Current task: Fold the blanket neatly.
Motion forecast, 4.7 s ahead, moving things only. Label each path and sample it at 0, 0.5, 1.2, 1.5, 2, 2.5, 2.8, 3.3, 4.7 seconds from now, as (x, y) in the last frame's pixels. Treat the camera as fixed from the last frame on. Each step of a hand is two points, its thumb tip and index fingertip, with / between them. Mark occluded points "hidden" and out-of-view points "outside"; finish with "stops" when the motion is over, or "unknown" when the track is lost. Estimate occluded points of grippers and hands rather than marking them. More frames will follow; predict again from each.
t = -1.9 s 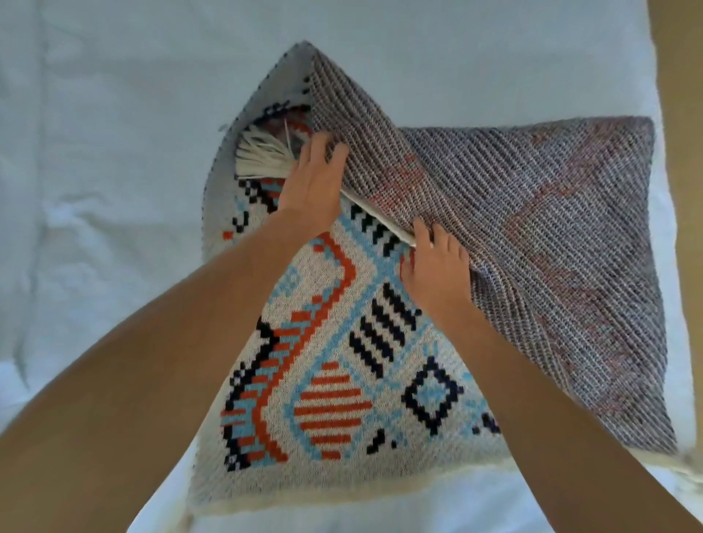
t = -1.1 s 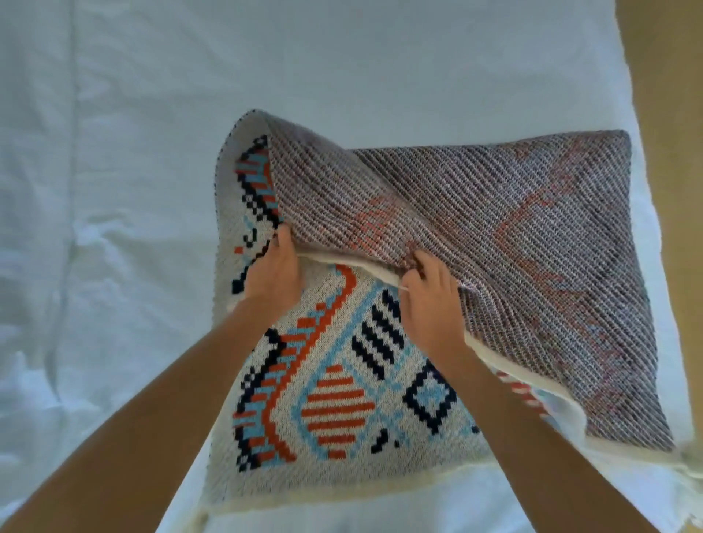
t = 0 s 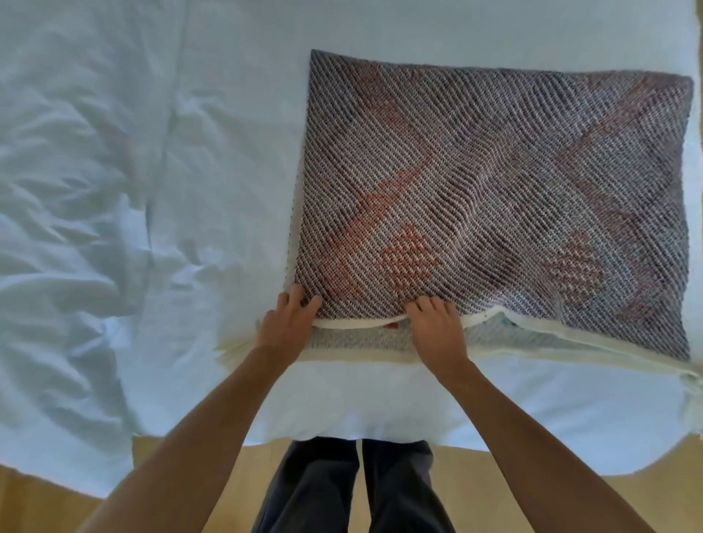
patterned knit blanket with tassels: (491, 209) (489, 212) (475, 216) (465, 209) (460, 212) (462, 223) stops
left hand: (303, 323)/(311, 299) (293, 345)/(306, 316) (390, 351)/(394, 325) (415, 346)/(424, 327) (522, 349)/(528, 330) (548, 357)/(559, 344) (562, 361)/(570, 351) (569, 249)/(555, 235) (554, 108)/(537, 77)
right hand: (421, 325)/(415, 317) (417, 360)/(408, 343) (550, 368)/(537, 337) (568, 354)/(557, 344) (663, 371)/(652, 344) (688, 395)/(681, 378) (685, 406)/(683, 386) (629, 278)/(630, 266) (637, 103)/(668, 88)

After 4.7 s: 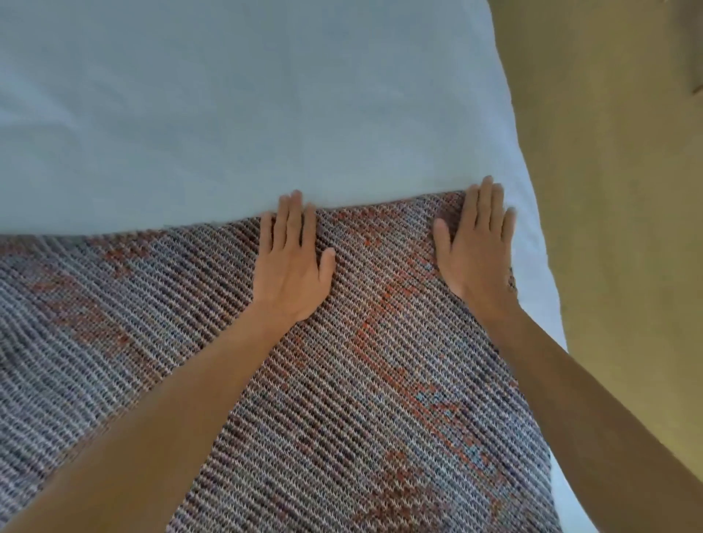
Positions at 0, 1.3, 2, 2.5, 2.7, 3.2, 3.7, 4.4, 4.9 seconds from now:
patterned knit blanket with tassels: (275, 396) (266, 424) (226, 442) (185, 434) (167, 433) (159, 429) (157, 421) (161, 420) (130, 443)
left hand: (332, 243)/(308, 201) (528, 461)/(512, 410) (366, 403)/(357, 385) (45, 459)/(46, 438) outside outside outside outside outside
right hand: (439, 217)/(477, 189) outside outside outside outside outside outside outside outside

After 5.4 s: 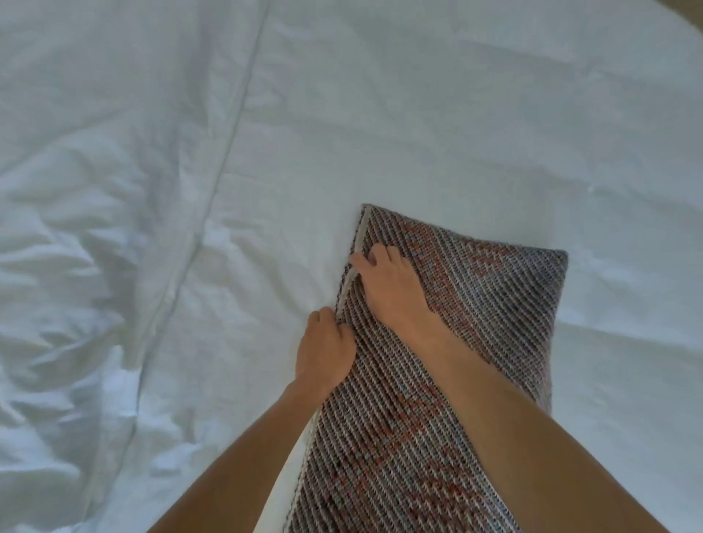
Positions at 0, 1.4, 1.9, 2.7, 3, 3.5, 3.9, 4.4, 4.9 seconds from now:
patterned knit blanket with tassels: (434, 379) (432, 375) (426, 378) (426, 378) (429, 374) (439, 396) (449, 459) (424, 484) (423, 493)
left hand: (340, 319)/(339, 327) (537, 244)/(532, 227) (562, 322)/(549, 280) (440, 255)/(416, 216) (408, 245)/(405, 218) (400, 253)/(405, 233) (388, 363)/(393, 336) outside outside/(403, 501)
right hand: (375, 276)/(355, 252) (532, 393)/(546, 386) (508, 416)/(534, 397) (500, 291)/(524, 264) (508, 275)/(521, 240) (547, 287)/(551, 273) (584, 395)/(596, 374) outside outside/(518, 529)

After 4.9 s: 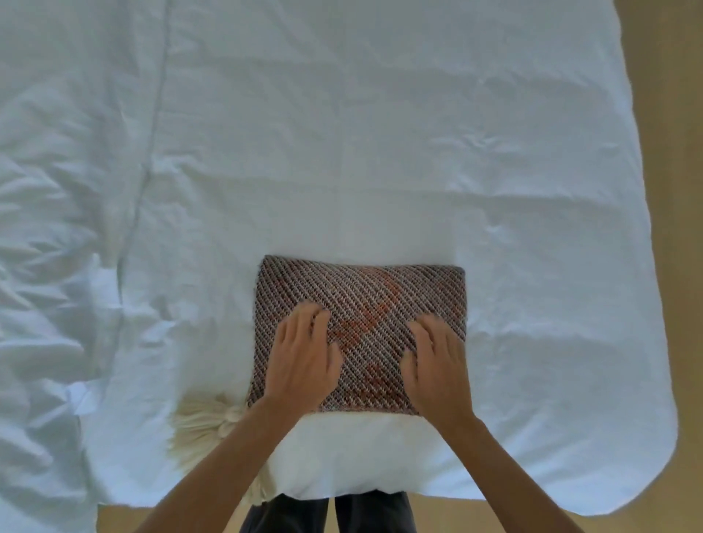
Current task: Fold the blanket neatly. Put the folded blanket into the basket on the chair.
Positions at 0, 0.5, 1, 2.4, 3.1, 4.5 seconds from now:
patterned knit blanket with tassels: (360, 339) (360, 339) (360, 339) (360, 339) (387, 384) outside
left hand: (334, 343)/(324, 319) (357, 304)/(341, 268) (322, 300)/(297, 266) (294, 328)/(274, 326) (297, 366)/(288, 353) outside
right hand: (412, 346)/(411, 324) (366, 305)/(384, 273) (409, 306)/(433, 277) (429, 341)/(442, 336) (477, 384)/(473, 379) outside

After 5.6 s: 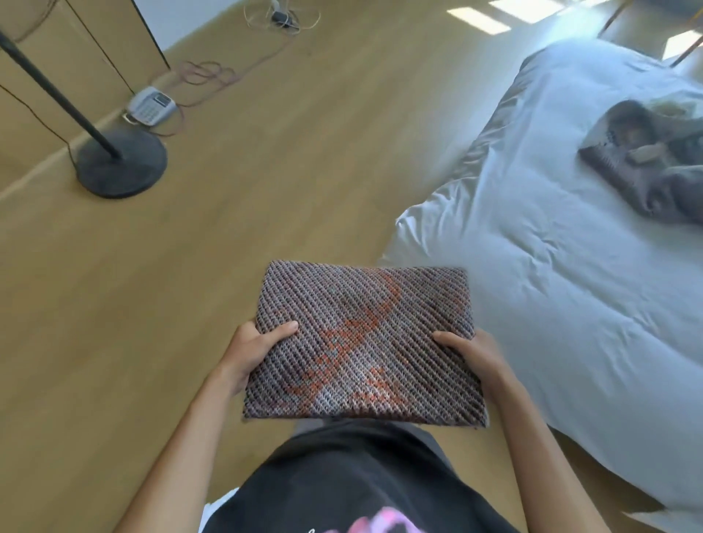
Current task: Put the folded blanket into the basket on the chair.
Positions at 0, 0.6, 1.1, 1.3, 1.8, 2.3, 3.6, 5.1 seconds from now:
patterned knit blanket with tassels: (366, 343) (377, 192) (413, 99) (420, 67) (452, 8) outside outside outside
left hand: (299, 326)/(292, 323) (327, 159)/(318, 166) (379, 62)/(369, 78) (391, 34)/(383, 47) outside outside outside outside
right hand: (431, 332)/(435, 324) (430, 195)/(433, 200) (458, 106)/(462, 112) (460, 72)/(467, 83) (488, 15)/(494, 29) outside outside outside

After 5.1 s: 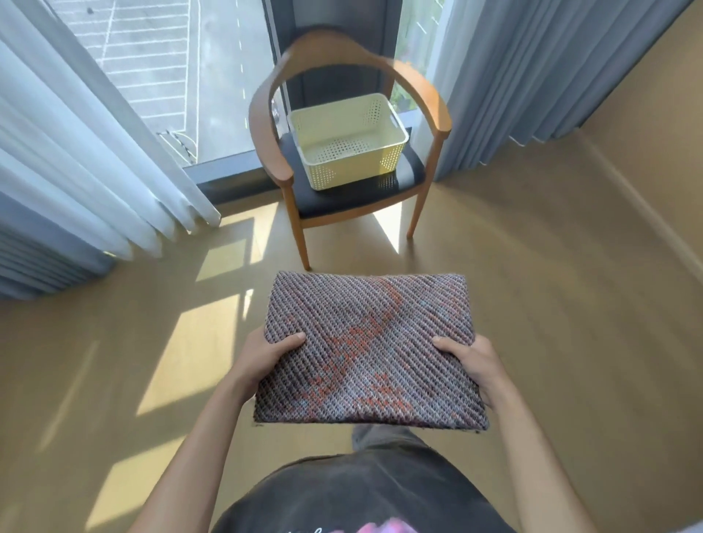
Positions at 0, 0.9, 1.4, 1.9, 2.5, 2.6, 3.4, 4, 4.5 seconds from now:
patterned knit blanket with tassels: (370, 349) (378, 138) (371, 88) (375, 62) (353, 115) (351, 119) (347, 130) (346, 145) (346, 145)
left hand: (307, 335)/(297, 324) (333, 126)/(320, 135) (331, 85)/(321, 94) (339, 62)/(329, 77) (320, 120)/(312, 120) (317, 126)/(310, 127) (323, 140)/(312, 132) (327, 156)/(314, 145) (341, 139)/(329, 133)
right hand: (430, 340)/(438, 331) (422, 122)/(424, 119) (405, 68)/(408, 63) (403, 45)/(406, 43) (380, 100)/(384, 101) (378, 104)/(381, 105) (378, 113)/(383, 112) (361, 127)/(368, 132) (344, 140)/(343, 130)

